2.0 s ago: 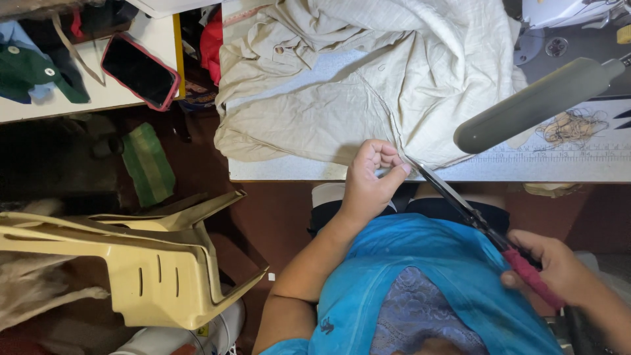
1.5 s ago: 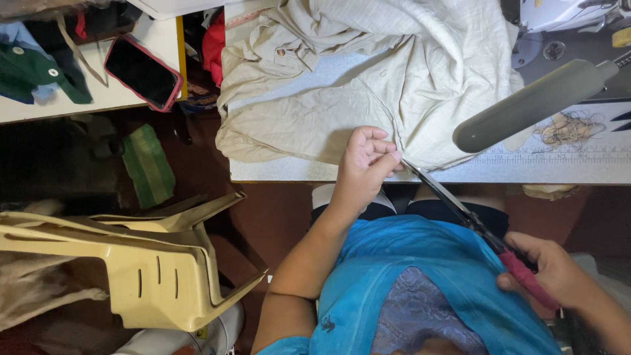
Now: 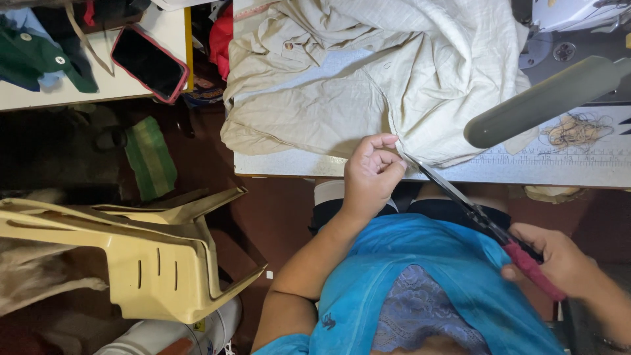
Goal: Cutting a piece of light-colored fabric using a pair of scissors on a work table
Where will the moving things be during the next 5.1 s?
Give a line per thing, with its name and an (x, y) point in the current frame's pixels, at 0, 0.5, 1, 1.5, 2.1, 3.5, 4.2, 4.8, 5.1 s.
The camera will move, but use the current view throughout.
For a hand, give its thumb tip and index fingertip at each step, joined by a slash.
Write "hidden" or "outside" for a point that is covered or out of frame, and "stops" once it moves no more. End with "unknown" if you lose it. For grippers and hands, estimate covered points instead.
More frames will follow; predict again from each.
left hand: (402, 162)/(395, 140) (404, 164)/(396, 142) (408, 165)/(398, 142) (410, 165)/(400, 141) (411, 167)/(399, 142) (422, 141)/(431, 141) (421, 165)/(413, 164) (423, 160)/(421, 165) (418, 154)/(416, 157)
right hand: (499, 272)/(512, 261) (489, 274)/(506, 262) (486, 273)/(504, 265) (482, 275)/(506, 266) (492, 277)/(509, 268) (484, 275)/(502, 265) (486, 268)/(504, 262) (488, 277)/(499, 268) (486, 275)/(501, 266)

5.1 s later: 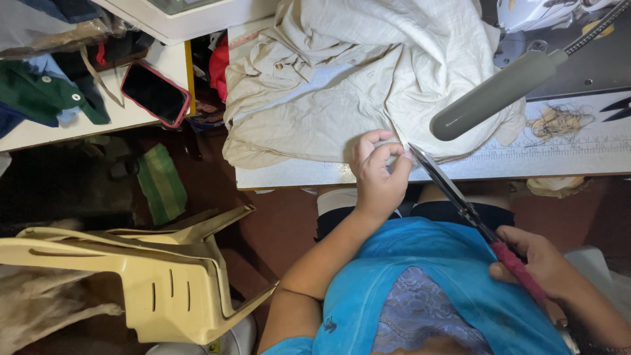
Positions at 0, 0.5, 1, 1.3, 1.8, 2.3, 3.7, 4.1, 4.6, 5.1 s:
left hand: (406, 155)/(404, 158) (404, 161)/(402, 166) (400, 167)/(403, 172) (399, 169)/(403, 175) (409, 171)/(407, 177) (413, 171)/(413, 178) (407, 164)/(405, 167) (408, 165)/(405, 170) (409, 166)/(405, 171) (411, 170)/(406, 175)
right hand: (488, 270)/(504, 261) (485, 271)/(501, 261) (489, 279)/(502, 268) (485, 278)/(501, 269) (477, 279)/(492, 269) (473, 279)/(493, 271) (483, 277)/(501, 267) (477, 275)/(500, 266) stops

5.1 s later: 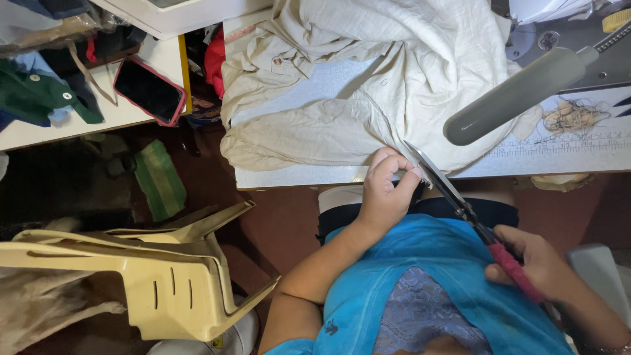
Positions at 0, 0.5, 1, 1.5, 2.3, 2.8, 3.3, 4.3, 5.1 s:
left hand: (416, 169)/(411, 175) (416, 172)/(412, 179) (413, 170)/(409, 177) (414, 170)/(408, 178) (412, 142)/(396, 134) (403, 149)/(387, 140) (402, 154)/(385, 144) (406, 161)/(388, 150) (409, 161)/(391, 153)
right hand: (485, 273)/(505, 262) (485, 273)/(505, 263) (485, 275)/(507, 265) (484, 269)/(511, 262) (484, 258)/(504, 250) (482, 257)/(504, 248) (484, 261)/(504, 251) (481, 262)/(504, 251) (478, 259)/(505, 251)

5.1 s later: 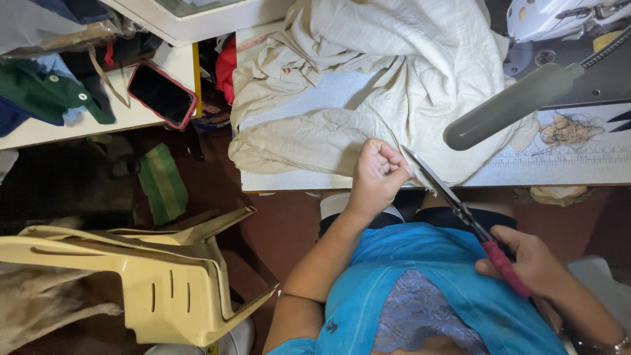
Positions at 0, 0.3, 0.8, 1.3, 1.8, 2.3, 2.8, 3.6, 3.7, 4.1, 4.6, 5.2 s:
large scissors with pink-wrapped handle: (463, 213) (504, 223) (623, 117) (598, 51) (569, 57) (586, 77) stops
cream fabric garment: (405, 89) (403, 88) (399, 83) (383, 84) (381, 87) (382, 80) (370, 70) (396, 95) (394, 93) (393, 83) (362, 67) (369, 69)
left hand: (411, 168)/(392, 159) (393, 169)/(383, 162) (313, 159)/(306, 159) (321, 145)/(301, 135) (311, 151)/(310, 147) (225, 138)/(222, 146) (116, 139)/(123, 151) (255, 180)/(247, 180) (296, 191)/(289, 197) (342, 199)/(336, 215) (232, 111)/(232, 115) (390, 132)/(374, 138)
right hand: (476, 267)/(503, 260) (522, 279)/(544, 269) (596, 171)/outside (570, 91)/(627, 75) (562, 98)/(583, 70) (439, 80)/(466, 70) (497, 17)/(504, 26) (409, 139)/(404, 123) (390, 122)/(385, 101) (390, 73)/(394, 65) (406, 7)/(415, 5) (405, 74)/(407, 49)

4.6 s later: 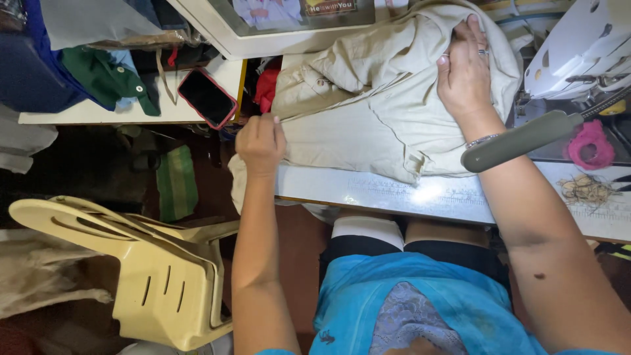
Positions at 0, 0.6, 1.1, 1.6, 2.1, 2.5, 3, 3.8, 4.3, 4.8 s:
large scissors with pink-wrapped handle: (595, 133) (595, 133) (595, 133) (595, 133) (605, 132) (616, 132) (586, 260) (448, 222) (441, 216) (438, 217)
cream fabric garment: (394, 99) (400, 102) (401, 105) (403, 105) (405, 105) (405, 103) (407, 106) stops
left hand: (275, 117)/(273, 121) (412, 159)/(397, 162) (396, 162)/(394, 164) (399, 160)/(395, 164) (398, 159)/(396, 164) (397, 160)/(393, 165) (400, 162)/(395, 167) stops
right hand: (441, 54)/(449, 54) (432, 110)/(437, 90) (483, 164)/(482, 143) (617, 164)/(629, 150) (601, 147)/(622, 139) (585, 164)/(624, 161) (575, 335)/(588, 301) (457, 280)/(476, 280) (446, 272)/(464, 270) (448, 272)/(461, 270)

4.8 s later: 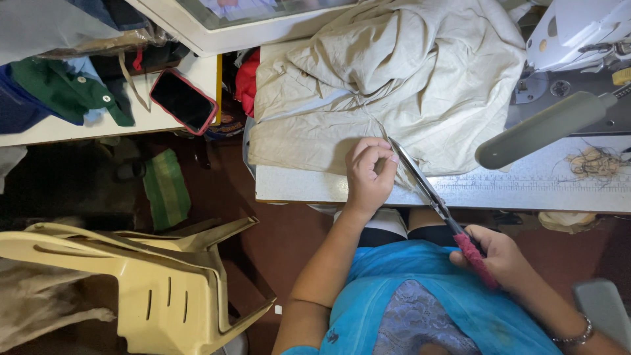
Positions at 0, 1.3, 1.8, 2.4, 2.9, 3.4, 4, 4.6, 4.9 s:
left hand: (392, 156)/(391, 161) (393, 158)/(392, 163) (394, 161)/(393, 166) (397, 168)/(395, 174) (394, 156)/(388, 158) (383, 155)/(387, 157) (389, 160)/(390, 165) (392, 168)/(394, 172) (398, 175)/(398, 181)
right hand: (451, 258)/(464, 253) (444, 251)/(464, 250) (443, 251)/(461, 251) (441, 251)/(463, 248) (443, 255)/(460, 251) (441, 254)/(460, 250) (437, 251)/(461, 248) (440, 255)/(460, 253) (445, 257)/(463, 251)

